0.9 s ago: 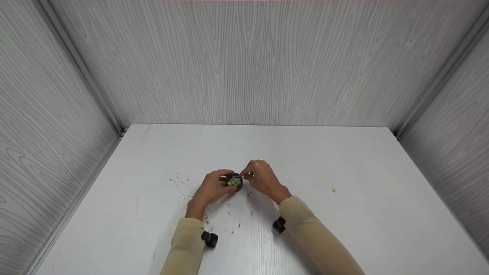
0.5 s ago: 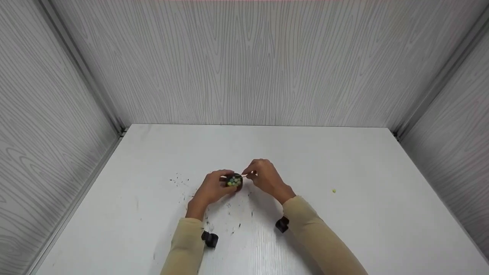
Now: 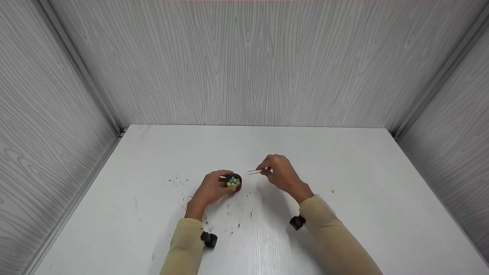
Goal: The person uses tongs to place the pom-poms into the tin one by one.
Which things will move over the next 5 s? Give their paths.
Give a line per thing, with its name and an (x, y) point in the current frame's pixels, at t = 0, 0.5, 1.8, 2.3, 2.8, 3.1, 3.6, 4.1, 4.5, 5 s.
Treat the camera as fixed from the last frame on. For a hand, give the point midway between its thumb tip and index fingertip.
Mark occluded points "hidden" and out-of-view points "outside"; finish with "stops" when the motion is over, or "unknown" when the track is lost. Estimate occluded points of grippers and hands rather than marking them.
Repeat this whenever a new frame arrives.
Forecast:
metal tweezers: (258, 171) (285, 173) (343, 187) (345, 189) (340, 186) (335, 184) (322, 180) (302, 177) (289, 176) (275, 175)
small yellow pom-pom: (332, 191) (332, 191) (332, 191) (333, 191) (327, 189) (323, 187) (309, 182) (290, 179) (277, 178) (263, 176)
right hand: (257, 167) (282, 169) (342, 184) (343, 186) (340, 183) (336, 181) (320, 177) (300, 173) (288, 172) (273, 171)

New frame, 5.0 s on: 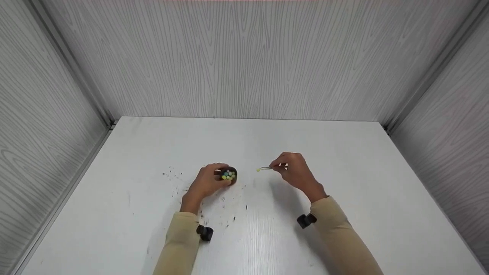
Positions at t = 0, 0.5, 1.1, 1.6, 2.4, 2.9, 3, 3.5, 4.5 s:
metal tweezers: (270, 168) (256, 169) (245, 170) (243, 171) (263, 163) (300, 160) (304, 160) (327, 160) hidden
small yellow pom-pom: (258, 170) (244, 172) (233, 173) (232, 174) hidden hidden hidden hidden hidden
right hand: (268, 164) (254, 165) (242, 165) (241, 166) (260, 161) (295, 157) (300, 157) (325, 158) unknown

